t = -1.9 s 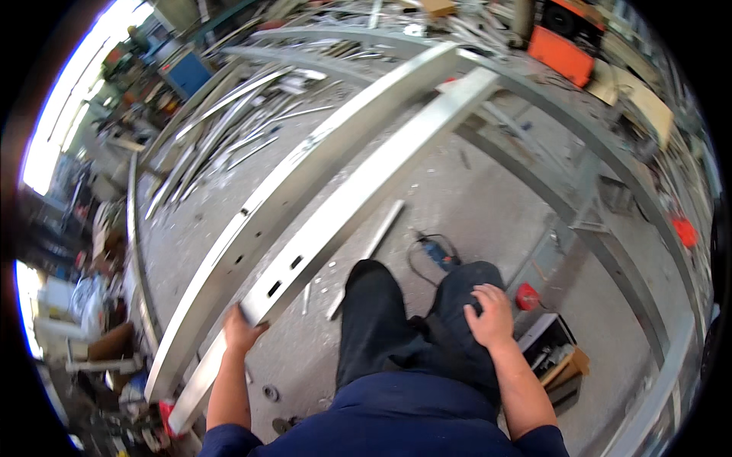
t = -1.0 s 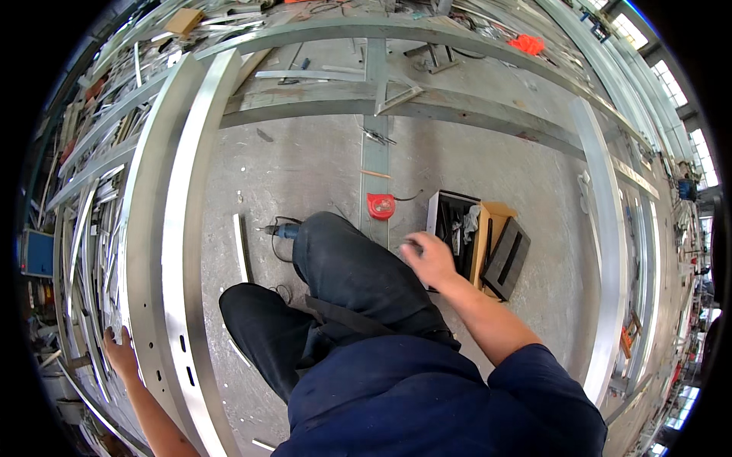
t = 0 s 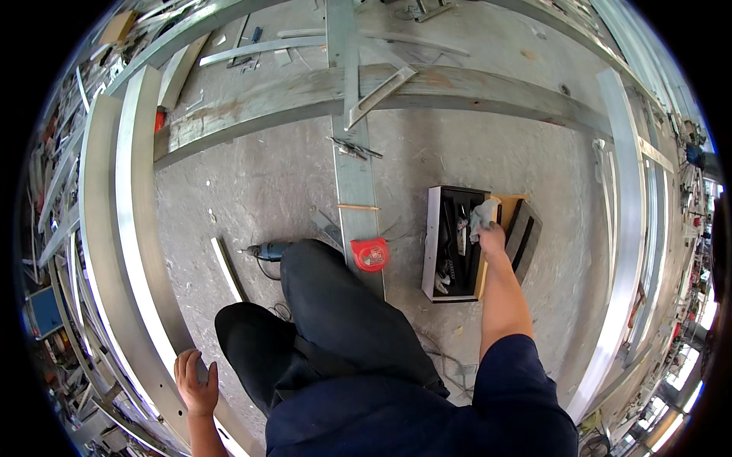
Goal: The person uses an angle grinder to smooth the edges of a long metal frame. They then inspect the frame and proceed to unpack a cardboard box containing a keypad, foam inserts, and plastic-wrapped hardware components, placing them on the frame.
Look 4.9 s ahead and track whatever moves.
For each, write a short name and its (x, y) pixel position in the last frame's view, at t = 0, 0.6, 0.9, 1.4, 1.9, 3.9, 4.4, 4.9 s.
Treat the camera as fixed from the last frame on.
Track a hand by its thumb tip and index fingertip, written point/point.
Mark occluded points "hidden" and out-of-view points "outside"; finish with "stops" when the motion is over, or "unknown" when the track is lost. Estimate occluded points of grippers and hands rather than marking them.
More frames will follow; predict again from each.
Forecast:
grey protective sleeve: (483, 215) (464, 297) (281, 355) (309, 357) (302, 370) hidden (227, 179) (227, 179)
left hand: (211, 366)/(199, 355) (278, 388)/(271, 347) (267, 376)/(272, 348) (290, 435)/(291, 410) (242, 426)/(240, 418) unknown
right hand: (478, 225)/(488, 223) (429, 380)/(417, 362) (336, 440)/(325, 432) (332, 364)/(314, 322) (356, 372)/(352, 351) (450, 260)/(463, 259) (462, 237)/(475, 230) (326, 214)/(326, 195)

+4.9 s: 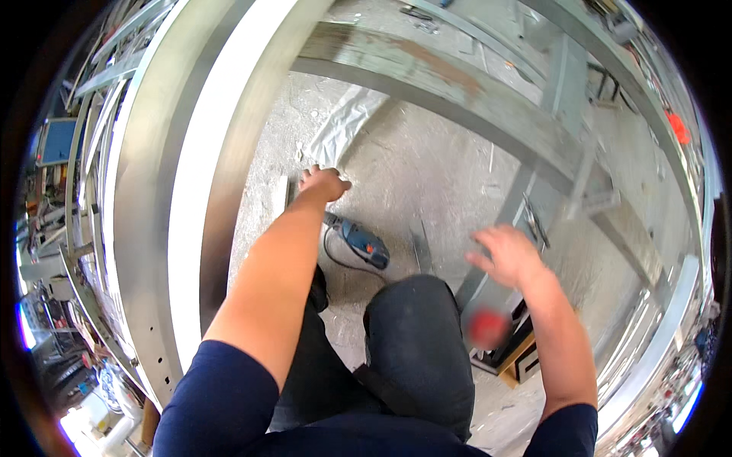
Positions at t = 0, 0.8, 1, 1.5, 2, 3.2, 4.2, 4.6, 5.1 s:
grey protective sleeve: (343, 126) (353, 120) (354, 147) (302, 239) (318, 257) (349, 397) (306, 351) stops
black keypad door lock with handle: hidden hidden hidden (509, 316) (511, 317) (496, 417) (477, 413) stops
left hand: (350, 185)/(335, 174) (331, 141)/(332, 140) (288, 185)/(289, 185) (240, 323)/(231, 335) (259, 331)/(248, 342) (298, 436)/(299, 430) (284, 414)/(299, 403) (299, 424)/(307, 411) (286, 406)/(288, 395)
right hand: (469, 259)/(475, 236) (458, 255)/(466, 227) (497, 271)/(501, 248) (500, 328)/(503, 327) (496, 335)/(498, 329) (487, 449)/(482, 423) (472, 450)/(466, 418) stops

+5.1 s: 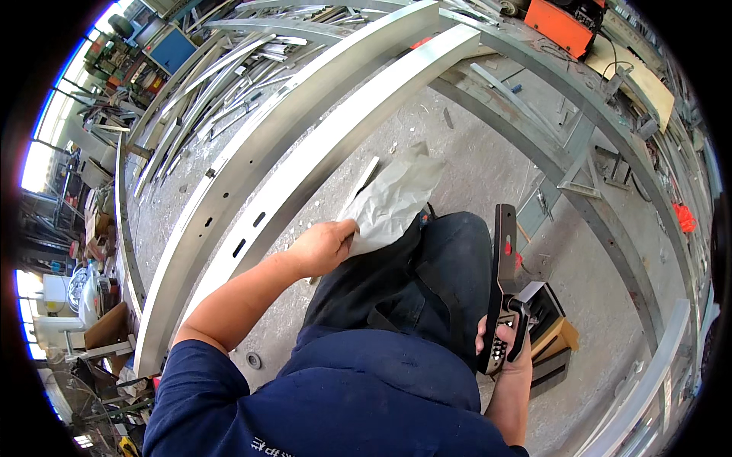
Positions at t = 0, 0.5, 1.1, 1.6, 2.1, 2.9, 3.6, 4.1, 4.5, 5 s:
grey protective sleeve: (392, 200) (441, 201) (471, 196) (495, 227) (474, 200) (445, 240) (432, 331) (512, 298) (525, 300) (531, 303)
black keypad door lock with handle: (503, 295) (463, 300) (455, 285) (470, 294) (461, 284) hidden hidden hidden hidden hidden
left hand: (347, 243)/(355, 235) (446, 205)/(439, 200) (475, 244)/(474, 237) (468, 305)/(468, 296) (457, 216)/(474, 233) (438, 250)/(452, 268) (363, 305)/(389, 295) (524, 241)/(533, 236) (538, 256)/(545, 274) (542, 277)/(533, 287)
right hand: (501, 329)/(492, 309) (477, 350)/(460, 327) (459, 316)/(466, 278) (472, 296)/(479, 279) (477, 279)/(481, 276) (432, 309)/(435, 307) (460, 348)/(439, 295) (487, 344)/(491, 307) (512, 323)/(518, 301) (540, 305)/(536, 300)

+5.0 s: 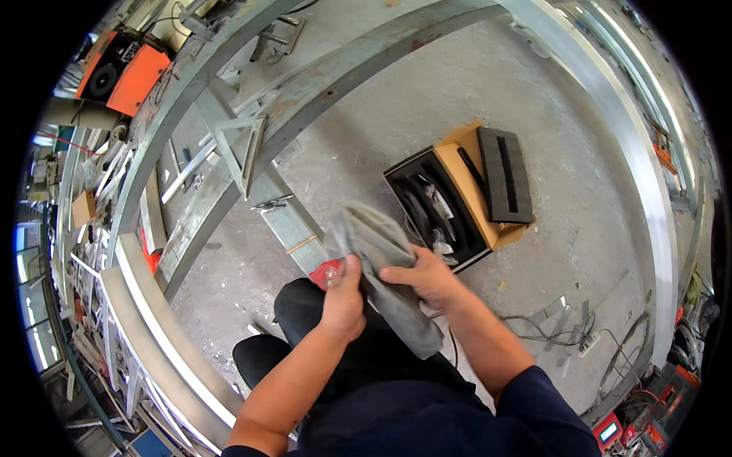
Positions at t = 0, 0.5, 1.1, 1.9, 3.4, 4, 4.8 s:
grey protective sleeve: (383, 268) (457, 188) (465, 117) (429, 146) (437, 169) (432, 166) (430, 172)
left hand: (349, 254)/(368, 249) (397, 283)/(390, 259) (259, 369)/(259, 364) (282, 376)/(279, 369) (285, 377)/(281, 368) (287, 365)/(283, 357) (275, 309)/(271, 300)
right hand: (382, 275)/(384, 249) (458, 209)/(460, 199) (457, 135)/(466, 132) (442, 173)/(449, 165) (454, 198)/(456, 199) (438, 193)/(440, 177) (440, 186)/(454, 183)

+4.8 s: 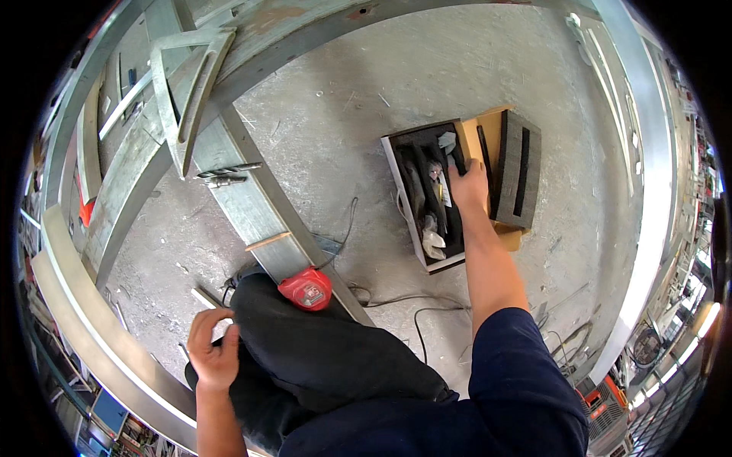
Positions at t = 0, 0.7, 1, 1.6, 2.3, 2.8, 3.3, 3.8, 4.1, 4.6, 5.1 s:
grey protective sleeve: (450, 151) (454, 168) (454, 168) (454, 168) (454, 168) (454, 168) (454, 168) (454, 168) (454, 168) (454, 168) (483, 152)
cardboard box with hinged lid: (440, 192) (437, 195) (435, 195) (448, 194) (448, 194) (443, 188) (454, 186) (460, 189) (446, 183) (448, 184) (480, 203)
black slotted foam insert: (518, 170) (518, 170) (518, 170) (512, 160) (171, 311) (132, 382) (137, 382) (144, 376) (156, 382) (159, 404) (157, 402)
black lock gasket with cutouts: (484, 152) (484, 152) (484, 152) (484, 152) (484, 152) (484, 152) (531, 187) (436, 183) (436, 183) (436, 183) (476, 194)
black lock gasket with cutouts: hidden hidden hidden hidden (499, 168) (499, 168) (537, 173) (459, 180) (459, 180) (459, 180) (504, 184)
left hand: (233, 327)/(228, 316) (225, 350)/(222, 346) (229, 349)/(225, 345) (215, 365)/(210, 360) (200, 372)/(186, 333) (137, 415)/(135, 396) (142, 416)/(140, 395) (147, 409)/(145, 386) (156, 415)/(156, 393) (164, 429)/(162, 408) (163, 416)/(160, 394)
right hand: (448, 165)/(464, 164) (471, 197)/(472, 199) (464, 194)/(471, 200) (482, 192)/(510, 194) (342, 332)/(327, 288) (505, 236)/(512, 247) (501, 259)/(503, 254) (505, 262)/(503, 258) (480, 249)/(474, 253) (454, 246)/(453, 240) (511, 278)/(508, 271)

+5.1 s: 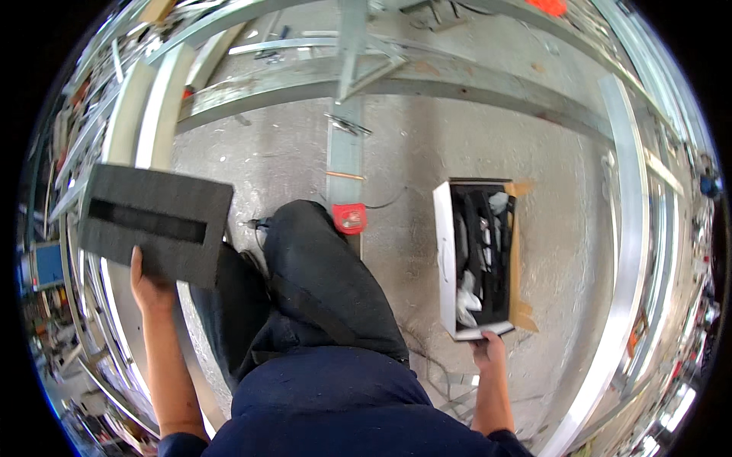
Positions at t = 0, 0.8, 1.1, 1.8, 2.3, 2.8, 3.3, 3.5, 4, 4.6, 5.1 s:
grey protective sleeve: (498, 208) (55, 176) (135, 377) (156, 390) (156, 390) (156, 390) hidden hidden hidden hidden hidden
cardboard box with hinged lid: (480, 258) (178, 215) (181, 348) (187, 352) stops
black slotted foam insert: (154, 224) (91, 447) outside outside (207, 437) outside (155, 435) (150, 426) (150, 431) stops
black lock gasket with cutouts: (483, 238) (133, 200) (171, 362) (182, 369) (178, 374) (176, 371) (173, 371) (175, 373) (176, 371) (178, 379) (181, 390)
black lock gasket with cutouts: (504, 240) (116, 138) (163, 351) (176, 361) (172, 368) (172, 365) (167, 365) (169, 368) (170, 365) (171, 375) (172, 385)
right hand: (484, 330)/(483, 324) (425, 280)/(367, 178) (234, 326)/(228, 308) (174, 318)/(174, 291) (186, 353)/(171, 347) (173, 341)/(167, 334) (174, 354)/(156, 349) (171, 354)/(161, 355) (174, 353)/(171, 350) (167, 367)/(154, 371) (166, 380)/(153, 384)

